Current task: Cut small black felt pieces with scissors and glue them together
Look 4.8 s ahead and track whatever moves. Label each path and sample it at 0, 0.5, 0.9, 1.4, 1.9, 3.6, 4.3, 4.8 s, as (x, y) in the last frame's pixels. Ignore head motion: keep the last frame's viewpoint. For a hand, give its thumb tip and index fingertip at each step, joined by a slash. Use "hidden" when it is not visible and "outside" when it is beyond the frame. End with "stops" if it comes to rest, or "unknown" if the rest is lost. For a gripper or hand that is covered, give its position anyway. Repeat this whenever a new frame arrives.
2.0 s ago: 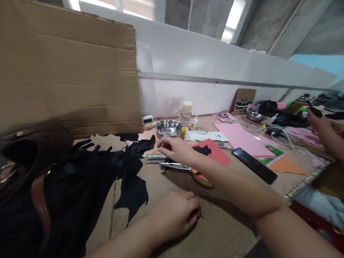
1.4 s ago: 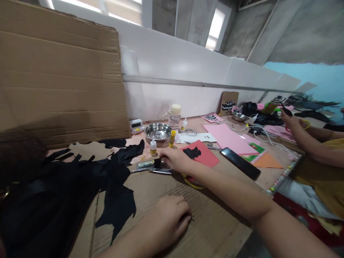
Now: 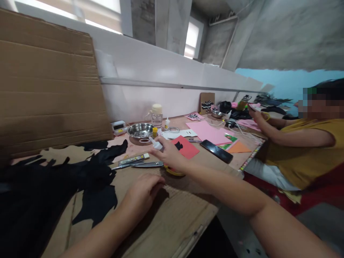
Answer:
clear glue bottle with yellow label: (157, 145) (172, 162) (171, 164) (170, 165) (172, 154) (161, 180) (171, 153) (175, 160)
small white glue cap with loop: (148, 140) (165, 158) (168, 153) (160, 160) (165, 147) (147, 185) hidden hidden
left hand: (160, 182)/(165, 185) (163, 185)/(165, 189) (162, 187)/(165, 190) (164, 181)/(158, 179) (158, 179)/(158, 169) unknown
right hand: (145, 149)/(152, 147) (161, 170)/(164, 168) (165, 169)/(164, 166) (164, 174)/(162, 169) (166, 159)/(164, 155) (158, 193)/(156, 181) (162, 158)/(164, 155) (165, 167)/(170, 163)

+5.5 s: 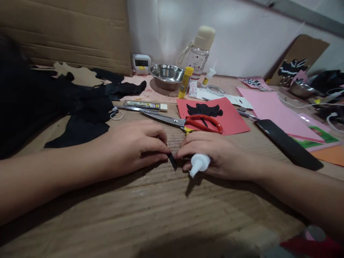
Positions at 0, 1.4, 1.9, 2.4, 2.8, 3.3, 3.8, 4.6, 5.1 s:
clear glue bottle with yellow label: (200, 163) (190, 162) (199, 140) (214, 125) (234, 128) (203, 144) (199, 145) stops
left hand: (167, 151)/(167, 157) (164, 168)/(168, 173) (163, 162)/(177, 172) unknown
right hand: (185, 167)/(176, 165) (179, 167)/(177, 168) (182, 156)/(182, 134) (200, 135)/(205, 110) (207, 125)/(215, 124) (184, 136)/(187, 148) (180, 138)/(187, 150) stops

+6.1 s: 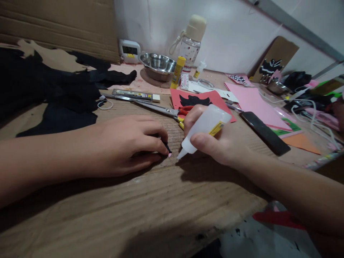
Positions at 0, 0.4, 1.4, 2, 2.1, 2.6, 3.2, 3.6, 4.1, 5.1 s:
clear glue bottle with yellow label: (206, 129) (204, 128) (196, 129) (193, 130) (193, 130) (194, 132) (198, 130) (198, 131) (227, 108) (198, 165)
right hand: (181, 144)/(188, 132) (190, 131)/(183, 135) (182, 117)/(183, 134) (180, 118)/(182, 134) (179, 119)/(182, 134) (178, 124)/(182, 136) (180, 125)/(182, 133) (176, 130)/(182, 135) (213, 112)/(198, 100) (187, 179)/(169, 170)

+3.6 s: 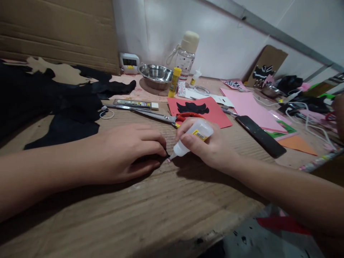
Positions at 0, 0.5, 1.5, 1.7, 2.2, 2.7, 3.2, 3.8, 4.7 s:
clear glue bottle with yellow label: (193, 138) (217, 117) (195, 170) (201, 122) (185, 104) (164, 108) (166, 107) (167, 104) (163, 110)
small white glue cap with loop: (105, 112) (105, 112) (105, 112) (105, 112) (105, 112) (108, 110) (112, 110) (110, 29) hidden
left hand: (160, 160)/(167, 161) (160, 159)/(167, 161) (159, 160)/(161, 162) (159, 159)/(162, 161) (108, 101)/(112, 102) (103, 112)/(109, 109) (112, 112)/(114, 112) (123, 52)/(119, 75) (154, 82)/(144, 100)
right hand: (172, 138)/(179, 141) (204, 122)/(192, 109) (185, 184)/(168, 175) (188, 178)/(178, 138) (181, 114)/(177, 93) (160, 119)/(156, 99) (158, 110)/(152, 97) (161, 110)/(159, 98) (156, 118)/(152, 105)

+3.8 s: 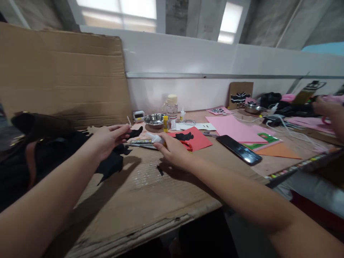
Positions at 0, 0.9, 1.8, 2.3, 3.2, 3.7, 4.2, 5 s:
clear glue bottle with yellow label: (157, 140) (155, 143) (156, 147) (157, 148) (154, 151) (154, 154) (154, 155) (149, 145)
small white glue cap with loop: (130, 125) (142, 137) (145, 139) (146, 139) (157, 130) (156, 132) (152, 132) (147, 131)
left hand: (134, 125)/(132, 131) (144, 136)/(143, 141) (142, 141)/(145, 140) (143, 140)/(147, 141) (159, 160)/(157, 127) (159, 159)/(158, 127) (158, 158)/(162, 130) (155, 147)/(152, 135)
right hand: (153, 144)/(153, 137) (151, 149)/(149, 142) (149, 149)/(146, 140) (149, 150)/(145, 143) (146, 139)/(141, 143) (144, 142)/(140, 144) unknown

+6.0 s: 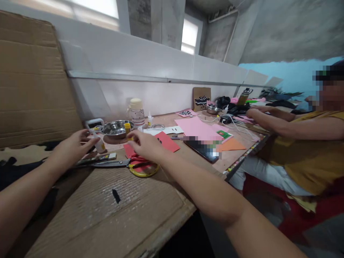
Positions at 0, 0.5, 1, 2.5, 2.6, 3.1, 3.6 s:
small black felt strip: (116, 196) (116, 196) (117, 196) (113, 201) (112, 201) (112, 201) (113, 198)
left hand: (101, 138)/(99, 133) (109, 180)/(115, 176) (115, 190)/(120, 190) (108, 203)/(106, 206) (107, 202)/(107, 202) (106, 198)/(109, 201) (113, 190)/(113, 191)
right hand: (128, 142)/(126, 139) (131, 149)/(131, 153) (123, 165)/(123, 168) (126, 166)/(124, 170) (125, 168)/(124, 171) (124, 169)/(124, 171) (124, 167)/(124, 169)

